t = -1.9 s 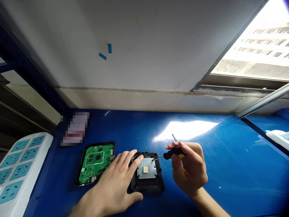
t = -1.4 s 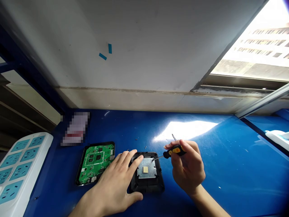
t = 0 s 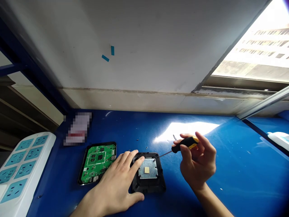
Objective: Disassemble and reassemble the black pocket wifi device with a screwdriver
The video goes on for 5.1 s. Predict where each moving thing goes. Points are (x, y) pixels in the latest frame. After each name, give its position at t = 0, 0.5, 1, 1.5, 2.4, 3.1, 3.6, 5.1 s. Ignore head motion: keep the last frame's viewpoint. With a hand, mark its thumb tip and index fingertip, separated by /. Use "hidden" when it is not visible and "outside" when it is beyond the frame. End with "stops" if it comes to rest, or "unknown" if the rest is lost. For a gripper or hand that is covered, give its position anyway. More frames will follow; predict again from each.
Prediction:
black and yellow screwdriver: (180, 146) (175, 149) (175, 149) (174, 149) (175, 149) (173, 149) (172, 150) (183, 144)
right hand: (180, 145)/(197, 135) (175, 149)/(188, 139) (175, 148)/(188, 139) (175, 149)/(188, 140) (175, 149)/(189, 140) (176, 149)/(185, 140) (174, 150)/(186, 142) (183, 145)/(199, 140)

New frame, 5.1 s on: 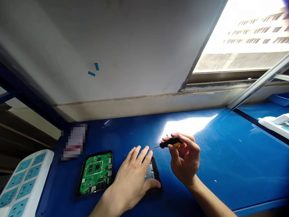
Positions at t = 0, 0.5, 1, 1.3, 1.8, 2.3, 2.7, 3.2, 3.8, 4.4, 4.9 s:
black and yellow screwdriver: (168, 143) (172, 146) (164, 159) (163, 161) (161, 163) (161, 163) (160, 169) (156, 171) (157, 175) stops
left hand: (161, 184)/(153, 152) (148, 172)/(145, 150) (134, 196)/(132, 181) (135, 194)/(133, 189) (137, 193)/(134, 185) (138, 193)/(134, 185) (137, 194)/(134, 182) (136, 193)/(135, 179) stops
right hand: (170, 144)/(179, 137) (170, 145)/(180, 134) (165, 156)/(167, 146) (164, 158)/(165, 149) (164, 160)/(166, 152) (165, 163)/(166, 154) (165, 177)/(163, 161) (162, 170)/(156, 166) (159, 180)/(160, 169) (168, 177)/(157, 169) (161, 174)/(159, 173)

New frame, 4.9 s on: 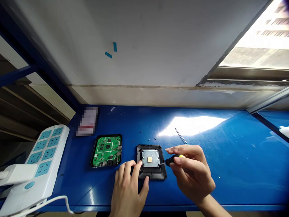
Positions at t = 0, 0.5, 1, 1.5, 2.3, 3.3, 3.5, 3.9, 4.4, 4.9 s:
black and yellow screwdriver: (172, 160) (174, 160) (174, 160) (173, 159) (172, 162) (175, 161) (173, 163) (174, 162) (182, 144) (190, 141)
left hand: (141, 174)/(142, 162) (141, 174)/(142, 162) (142, 175)/(142, 163) (142, 174)/(142, 162) (142, 176)/(142, 162) (142, 176)/(142, 162) (143, 176)/(142, 163) (143, 176)/(142, 163) (150, 177)/(149, 159) (167, 161)/(163, 142)
right hand: (174, 161)/(175, 160) (183, 160)/(177, 153) (189, 163)/(178, 152) (177, 160)/(176, 152) (176, 160)/(176, 153) (187, 162)/(183, 152) (178, 162)/(179, 158) (179, 163)/(182, 156) (186, 143)/(195, 137) (195, 141)/(208, 135)

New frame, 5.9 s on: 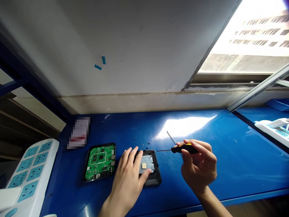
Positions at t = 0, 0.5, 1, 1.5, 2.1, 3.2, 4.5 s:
black and yellow screwdriver: (179, 149) (152, 161) (141, 159) (137, 157) (137, 159) (133, 158) (135, 161)
left hand: (147, 166)/(142, 150) (139, 180)/(136, 162) (140, 182)/(137, 164) stops
right hand: (182, 149)/(192, 144) (156, 158)/(155, 152) (146, 156)/(142, 152) (137, 155)/(135, 151) (139, 153)/(134, 152) (136, 157)/(126, 151) (137, 158)/(131, 155)

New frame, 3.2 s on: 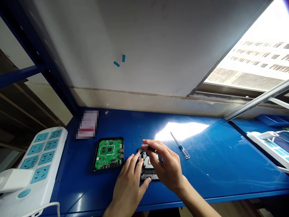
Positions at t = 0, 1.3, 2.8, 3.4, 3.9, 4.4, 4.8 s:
right hand: (150, 150)/(145, 143) (152, 151)/(149, 147) (160, 151)/(149, 144) (153, 151)/(149, 145) (154, 150)/(150, 145) (156, 151)/(150, 144) (155, 151)/(151, 148)

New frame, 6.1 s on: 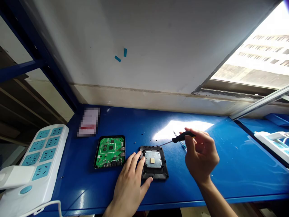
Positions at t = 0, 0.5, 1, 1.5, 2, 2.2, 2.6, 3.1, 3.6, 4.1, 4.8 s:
black and yellow screwdriver: (178, 139) (182, 134) (191, 134) (192, 138) (177, 139) (177, 140) (179, 144) stops
square metal plate with yellow thermal pad: (153, 160) (153, 160) (153, 160) (153, 160) (153, 160) (153, 160) (152, 160) (155, 160) (155, 161) (157, 161) (161, 163)
left hand: (146, 174)/(145, 157) (149, 174)/(151, 158) (170, 160)/(168, 142) (162, 158)/(160, 143) (144, 164)/(145, 150) (143, 165)/(145, 148) (145, 164)/(149, 150) (147, 165)/(153, 153) (147, 165)/(156, 153) (147, 166)/(154, 152) (150, 166)/(157, 152)
right hand: (186, 137)/(190, 130) (191, 130)/(194, 126) (202, 131)/(203, 127) (195, 130)/(197, 124) (175, 135)/(175, 132) (167, 145)/(167, 139) (159, 176)/(156, 151) (161, 169)/(158, 152) (161, 170)/(158, 152) (164, 168)/(164, 154) (166, 171)/(169, 155)

